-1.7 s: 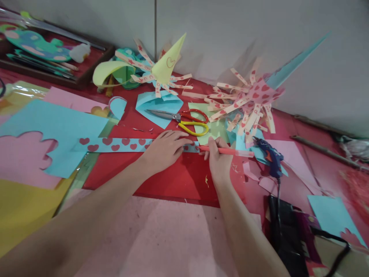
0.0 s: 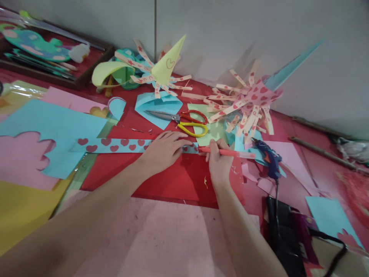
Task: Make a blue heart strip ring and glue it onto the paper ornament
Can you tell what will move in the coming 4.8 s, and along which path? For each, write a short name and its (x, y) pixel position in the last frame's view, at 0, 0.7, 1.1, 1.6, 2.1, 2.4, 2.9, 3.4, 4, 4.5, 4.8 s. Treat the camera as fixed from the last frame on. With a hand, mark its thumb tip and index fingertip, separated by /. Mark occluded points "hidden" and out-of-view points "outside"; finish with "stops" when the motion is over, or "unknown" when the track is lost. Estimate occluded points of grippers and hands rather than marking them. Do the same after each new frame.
red marker pen: (227, 152) (225, 152) (226, 152) (226, 152) (229, 151) (230, 151) (224, 148) (223, 149) (226, 149) (213, 147) (211, 144)
left hand: (180, 147)/(191, 144) (180, 147)/(192, 143) (179, 147)/(192, 145) (179, 147)/(191, 144) (179, 147)/(191, 143) (180, 147)/(189, 140) (182, 148)/(191, 143) (181, 148)/(190, 143) (181, 149)/(191, 143) (179, 144)/(185, 132) (179, 143)/(180, 139)
right hand: (212, 140)/(216, 152) (209, 140)/(214, 153) (211, 139)/(214, 152) (211, 140)/(215, 152) (217, 135)/(213, 147) (220, 133)/(212, 146) (208, 136)/(214, 150) (209, 137)/(213, 151) (212, 138)/(215, 150) (215, 139)/(217, 134) (222, 141)/(220, 135)

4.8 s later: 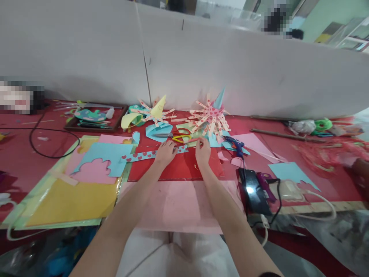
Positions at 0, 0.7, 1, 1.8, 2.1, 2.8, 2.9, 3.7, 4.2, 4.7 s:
blue paper strip with red hearts: (154, 154) (153, 158) (152, 158) (157, 159) (155, 161) (159, 162) (159, 164) (169, 170) (174, 162) (180, 162)
red marker pen: (194, 144) (234, 175) (284, 204) hidden hidden hidden hidden hidden hidden hidden
left hand: (176, 148)/(177, 146) (176, 147)/(176, 149) (177, 146)/(176, 146) (169, 156)/(166, 148) (173, 165)/(173, 154) (163, 162)/(165, 157) (163, 162)/(166, 158) (170, 166)/(174, 161) (158, 162)/(161, 158) (151, 159)/(155, 156)
right hand: (199, 141)/(198, 138) (229, 175)/(228, 170) (285, 204)/(277, 195) (185, 161)/(185, 151) (180, 165)/(177, 158) (183, 166)/(180, 154) (182, 166)/(179, 153) (180, 166)/(175, 161) (189, 165)/(186, 159) (194, 165)/(192, 160)

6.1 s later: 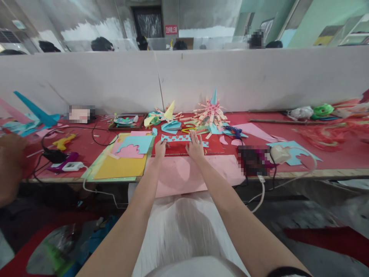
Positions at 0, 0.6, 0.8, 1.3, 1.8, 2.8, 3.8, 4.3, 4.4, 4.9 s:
blue paper strip with red hearts: (184, 138) (184, 138) (181, 138) (183, 137) (182, 136) (183, 137) (182, 140) (182, 152) stops
left hand: (165, 139)/(168, 141) (184, 151)/(187, 145) (183, 148)/(184, 145) (177, 146)/(178, 140) (173, 144)/(172, 140) (170, 141)/(170, 144) (162, 141)/(166, 140) (167, 143)/(168, 143) (169, 144)/(169, 144) (173, 143)/(174, 142)
right hand: (188, 144)/(187, 144) (187, 145)/(185, 140) (185, 145)/(182, 141) (191, 144)/(190, 136) (191, 143)/(193, 136) (191, 143)/(192, 136) (202, 140)/(196, 141) unknown

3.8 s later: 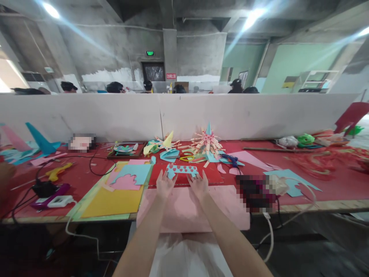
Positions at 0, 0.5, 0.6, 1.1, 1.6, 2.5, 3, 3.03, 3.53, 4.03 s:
blue paper strip with red hearts: (182, 169) (183, 182) (183, 183) (184, 184) (182, 171) (185, 161) (183, 159) (184, 159) (188, 160) (185, 162)
left hand: (163, 170)/(166, 169) (168, 172)/(168, 173) (169, 173)/(169, 174) (173, 173)/(174, 172) (166, 171)/(167, 169) unknown

